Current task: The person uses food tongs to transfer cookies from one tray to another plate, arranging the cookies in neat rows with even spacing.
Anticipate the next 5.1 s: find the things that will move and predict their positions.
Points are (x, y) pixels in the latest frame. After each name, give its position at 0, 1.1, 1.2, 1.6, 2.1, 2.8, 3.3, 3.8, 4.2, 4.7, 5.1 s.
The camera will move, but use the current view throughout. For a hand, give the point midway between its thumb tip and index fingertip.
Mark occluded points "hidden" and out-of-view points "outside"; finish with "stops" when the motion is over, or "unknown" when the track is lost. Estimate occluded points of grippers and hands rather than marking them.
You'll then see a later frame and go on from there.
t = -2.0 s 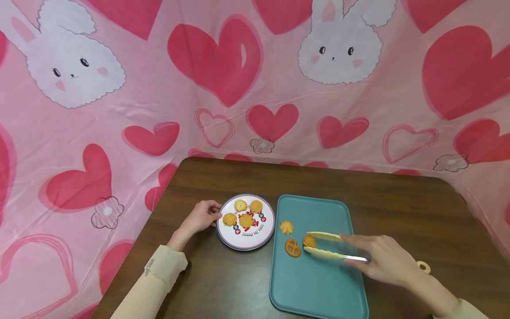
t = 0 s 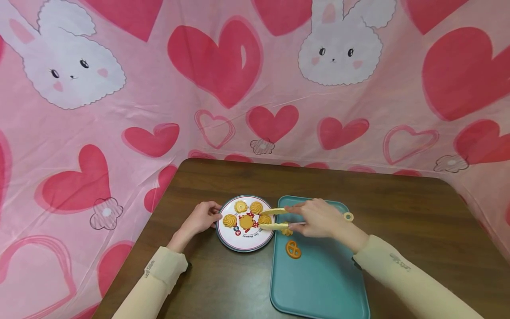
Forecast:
yellow-tipped food tongs: (304, 218) (305, 218) (306, 218) (315, 219) (332, 226) (328, 229) (329, 230) (329, 230) (329, 230) (327, 224) (321, 221)
pale flower-shaped cookie: (287, 230) (287, 230) (287, 230) (287, 230) (287, 230) (287, 230) (287, 230) (288, 228) (287, 228) (285, 222) (279, 220)
right hand: (287, 221) (289, 221) (290, 221) (300, 221) (315, 227) (313, 230) (313, 231) (313, 231) (313, 231) (312, 225) (306, 223)

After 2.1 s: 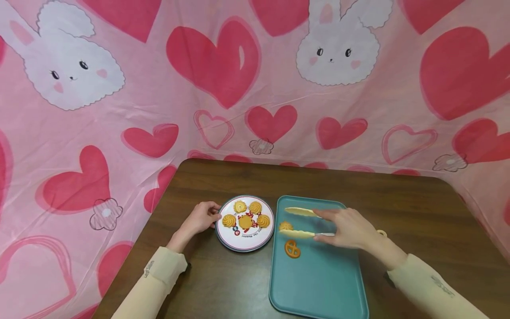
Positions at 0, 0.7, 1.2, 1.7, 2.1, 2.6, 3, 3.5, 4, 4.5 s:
yellow-tipped food tongs: (331, 226) (327, 229) (327, 230) (328, 230) (328, 230) (326, 223) (320, 220) (308, 219) (296, 222) (283, 227)
pale flower-shaped cookie: (286, 228) (286, 228) (286, 228) (286, 228) (286, 228) (284, 221) (277, 219) (268, 220) (255, 225) (244, 232)
right hand: (314, 227) (312, 230) (312, 230) (312, 231) (312, 230) (310, 225) (304, 222) (293, 222) (280, 226) (267, 232)

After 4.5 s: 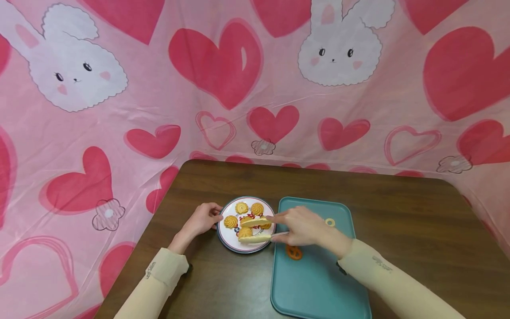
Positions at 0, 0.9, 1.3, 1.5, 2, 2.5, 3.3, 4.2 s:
yellow-tipped food tongs: (284, 228) (275, 230) (274, 230) (274, 230) (276, 229) (303, 231) (338, 251) (340, 257)
pale flower-shaped cookie: (245, 233) (236, 238) stops
right hand: (268, 233) (259, 236) (258, 237) (259, 237) (261, 235) (287, 234) (319, 251) (323, 257)

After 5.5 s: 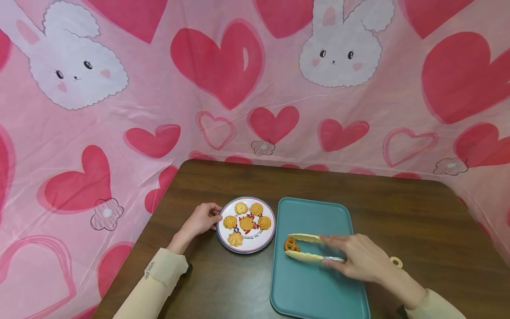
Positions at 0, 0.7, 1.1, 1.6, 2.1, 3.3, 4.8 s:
yellow-tipped food tongs: (339, 252) (322, 236) (308, 231) (298, 230) (296, 231) (295, 231) (317, 221)
pretzel-shaped cookie: (292, 245) (276, 236) (265, 233) (257, 233) (256, 234) (255, 238) (255, 239)
right hand: (322, 252) (305, 239) (292, 234) (283, 234) (281, 235) (279, 238) (301, 225)

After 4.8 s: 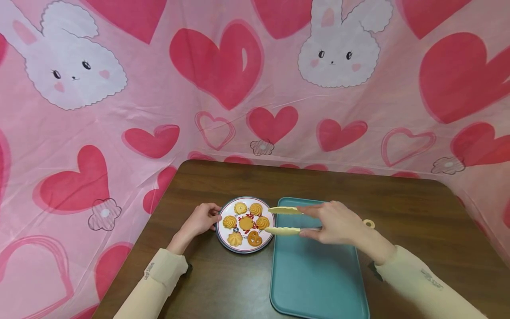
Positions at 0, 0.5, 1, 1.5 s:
yellow-tipped food tongs: (316, 221) (364, 224) (384, 236) (391, 247)
right hand: (300, 224) (347, 216) (377, 222) (385, 233)

